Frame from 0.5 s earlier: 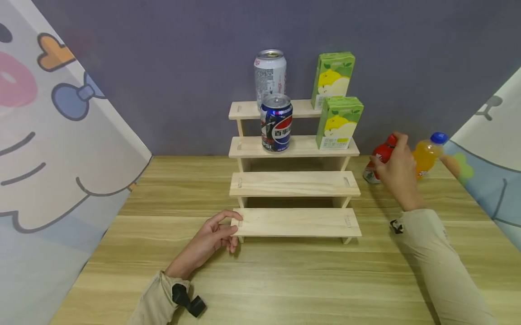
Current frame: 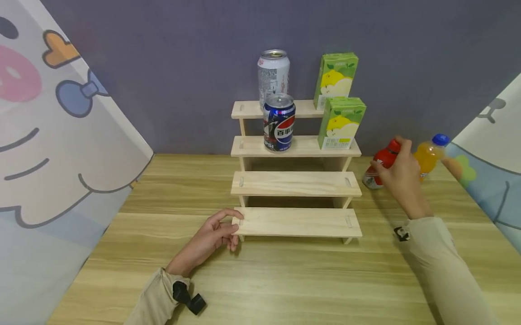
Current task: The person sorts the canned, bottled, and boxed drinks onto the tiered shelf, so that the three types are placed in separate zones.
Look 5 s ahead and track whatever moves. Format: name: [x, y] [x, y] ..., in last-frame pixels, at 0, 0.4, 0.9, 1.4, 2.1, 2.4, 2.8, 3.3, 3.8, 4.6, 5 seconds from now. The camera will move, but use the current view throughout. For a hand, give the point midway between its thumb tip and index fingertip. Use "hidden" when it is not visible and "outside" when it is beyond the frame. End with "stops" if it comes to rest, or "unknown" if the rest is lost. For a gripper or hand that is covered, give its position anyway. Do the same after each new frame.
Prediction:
red drink bottle with red cap: [382, 162] [393, 159] [396, 155] [360, 154] [308, 151] [292, 153] [274, 158] stops
right hand: [393, 149] [405, 145] [404, 143] [363, 142] [301, 143] [284, 142] [263, 145] [264, 144] [276, 145] [344, 146] [389, 128]

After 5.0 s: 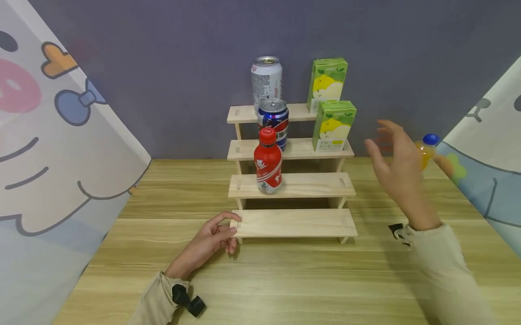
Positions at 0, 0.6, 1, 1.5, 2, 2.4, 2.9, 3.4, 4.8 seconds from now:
orange drink bottle with blue cap: [421, 156] [421, 156] [421, 156] [414, 160] [413, 162] [412, 163] [402, 160] [400, 148] [359, 163]
right hand: [379, 130] [423, 127] [432, 134] [432, 145] [435, 145] [432, 145] [421, 142] [415, 131] [369, 143]

